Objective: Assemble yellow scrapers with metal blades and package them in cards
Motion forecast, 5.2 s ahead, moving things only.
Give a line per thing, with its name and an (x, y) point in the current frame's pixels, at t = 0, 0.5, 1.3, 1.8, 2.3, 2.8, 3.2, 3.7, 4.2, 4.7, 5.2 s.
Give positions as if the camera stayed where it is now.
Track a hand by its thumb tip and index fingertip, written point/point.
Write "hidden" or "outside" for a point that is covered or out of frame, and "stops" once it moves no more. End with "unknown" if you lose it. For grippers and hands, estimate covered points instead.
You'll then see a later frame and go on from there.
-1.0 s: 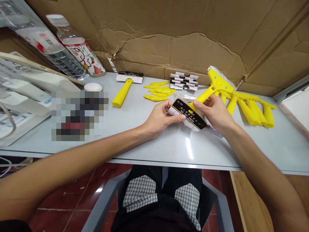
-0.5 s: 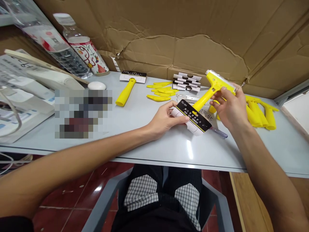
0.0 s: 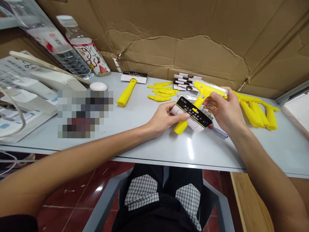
yellow scraper with fitted blade: (198, 103) (178, 124) (185, 130) (184, 121) (183, 126) (181, 129) (180, 129) (181, 128) stops
black and white packaging card: (191, 114) (187, 107) (187, 108) (182, 96) (180, 103) (180, 110) stops
left hand: (191, 115)/(186, 112) (190, 108)/(178, 88) (188, 109)/(184, 104) (181, 99)/(173, 90) (179, 106)/(175, 96) (175, 108)/(170, 109) (178, 115)/(177, 106) (178, 111)/(177, 106) (167, 131)/(167, 120) stops
right hand: (210, 92)/(218, 90) (200, 99)/(202, 106) (199, 101)/(200, 102) (184, 119)/(187, 104) (178, 130)/(185, 132) (179, 131)/(187, 133) (182, 128)/(186, 132) (188, 123)/(189, 129) (193, 133)/(188, 121) (190, 140)/(189, 125) (192, 140)/(188, 126)

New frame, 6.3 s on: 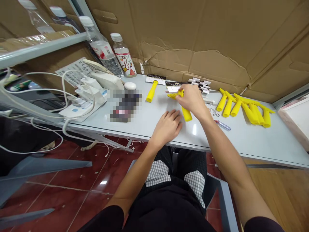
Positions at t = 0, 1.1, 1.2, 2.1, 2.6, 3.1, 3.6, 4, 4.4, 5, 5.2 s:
yellow scraper with fitted blade: (184, 107) (157, 90) stops
black and white packaging card: (174, 87) (158, 78) stops
yellow T-shaped scraper handle: (237, 106) (237, 106) (237, 106) (203, 96) (187, 112) (189, 112) stops
left hand: (181, 123)/(182, 118) (179, 124)/(180, 119) (179, 124)/(180, 119) (211, 141)/(214, 139) (251, 189)/(244, 189) (224, 204)/(223, 200) unknown
right hand: (179, 96)/(179, 93) (190, 86)/(191, 87) (213, 91)/(214, 91) (204, 100)/(203, 90) (187, 109)/(184, 107) (172, 147)/(167, 141) (143, 226)/outside (180, 190)/(179, 194) (204, 103)/(206, 89) (194, 113)/(194, 106) (194, 113)/(194, 106)

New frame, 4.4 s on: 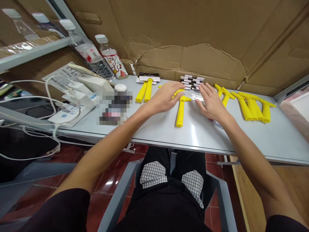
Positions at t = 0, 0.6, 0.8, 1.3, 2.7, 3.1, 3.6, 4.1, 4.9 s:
metal scraper blade: hidden hidden hidden hidden (199, 99) (194, 99) (194, 100) (197, 91) (199, 93)
small clear-handled screwdriver: (214, 122) (214, 122) (214, 122) (214, 122) (214, 122) (214, 122) (209, 135) (201, 123) (201, 123)
left hand: (181, 94)/(185, 87) (178, 106)/(177, 106) (176, 108)/(177, 107) (174, 105)/(176, 105) (182, 110)/(185, 109) (179, 103)/(180, 104) (208, 132)/(207, 135) (184, 95)/(186, 95) (185, 105)/(185, 96)
right hand: (197, 101)/(198, 87) (188, 112)/(188, 105) (188, 112)/(188, 105) (212, 98)/(210, 93) (208, 105)/(206, 108) (202, 100)/(199, 100) (202, 100)/(199, 102) (202, 96)/(201, 99) (201, 98)/(201, 100)

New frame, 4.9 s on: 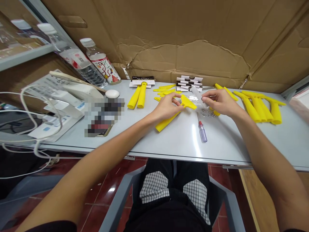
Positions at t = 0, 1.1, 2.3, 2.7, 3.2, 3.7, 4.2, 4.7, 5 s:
yellow T-shaped scraper handle: (174, 115) (177, 119) (182, 118) (181, 118) (181, 119) (178, 121) (173, 122) (194, 122) (192, 121)
metal scraper blade: (197, 95) (203, 93) (189, 93) (188, 93) (186, 96) (186, 98) (183, 99) (190, 98) (189, 98)
left hand: (183, 109)/(183, 98) (188, 105)/(186, 98) (189, 101)/(183, 97) (190, 101)/(186, 96) (190, 103)/(186, 97) (187, 99)/(185, 98) (181, 97)/(181, 99) (183, 99)/(183, 100) (182, 100)/(181, 100)
right hand: (200, 100)/(200, 102) (200, 96)/(207, 83) (194, 98)/(200, 98) (195, 97)/(199, 98) (191, 101)/(197, 100) (192, 103)/(195, 99) (187, 102)/(191, 103) (197, 99)/(200, 93) (195, 99)/(199, 95)

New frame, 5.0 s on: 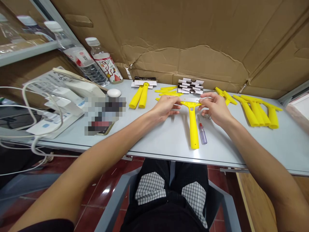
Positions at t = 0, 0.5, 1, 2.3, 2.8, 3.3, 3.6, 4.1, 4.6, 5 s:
metal scraper blade: (190, 100) (190, 100) (190, 99) (190, 98) (190, 99) (196, 104) hidden hidden hidden hidden
yellow plastic clamp plate: hidden hidden hidden (169, 88) (178, 77) (193, 100) (191, 101) stops
left hand: (183, 102)/(182, 101) (183, 101)/(183, 101) (183, 99)/(182, 99) (166, 92)/(173, 76) (169, 82)/(168, 81) (187, 100)/(187, 96) (185, 98)/(186, 95) (186, 102)/(185, 100) (186, 100)/(185, 99) (187, 103)/(185, 101)
right hand: (197, 101)/(200, 98) (199, 102)/(200, 98) (198, 103)/(198, 100) (199, 102)/(200, 99) (198, 101)/(199, 99) (197, 102)/(198, 100) (197, 103)/(198, 100) (196, 103)/(198, 101) (197, 103)/(198, 101) (196, 103)/(195, 101)

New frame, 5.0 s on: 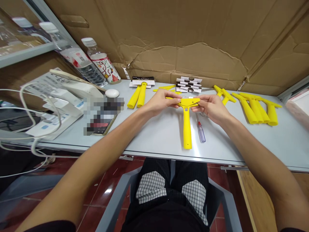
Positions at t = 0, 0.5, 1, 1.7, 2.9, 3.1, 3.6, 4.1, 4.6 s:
yellow T-shaped scraper handle: (187, 122) (184, 123) (183, 122) (183, 122) (177, 122) stops
yellow plastic clamp plate: (190, 101) (188, 102) (187, 101) (187, 101) (183, 102) (183, 102) (185, 104) stops
left hand: (185, 102)/(183, 100) (183, 101)/(181, 98) (182, 94)/(181, 97) (180, 96)/(180, 93) (185, 102)/(187, 106) (184, 105)/(186, 108) (184, 107)/(185, 109) stops
right hand: (194, 101)/(193, 100) (195, 97)/(193, 99) (193, 103)/(194, 99) (193, 103)/(195, 99) (189, 106)/(192, 102) (188, 107)/(190, 103) (210, 107)/(210, 108) (206, 109)/(208, 112) (208, 107)/(205, 109)

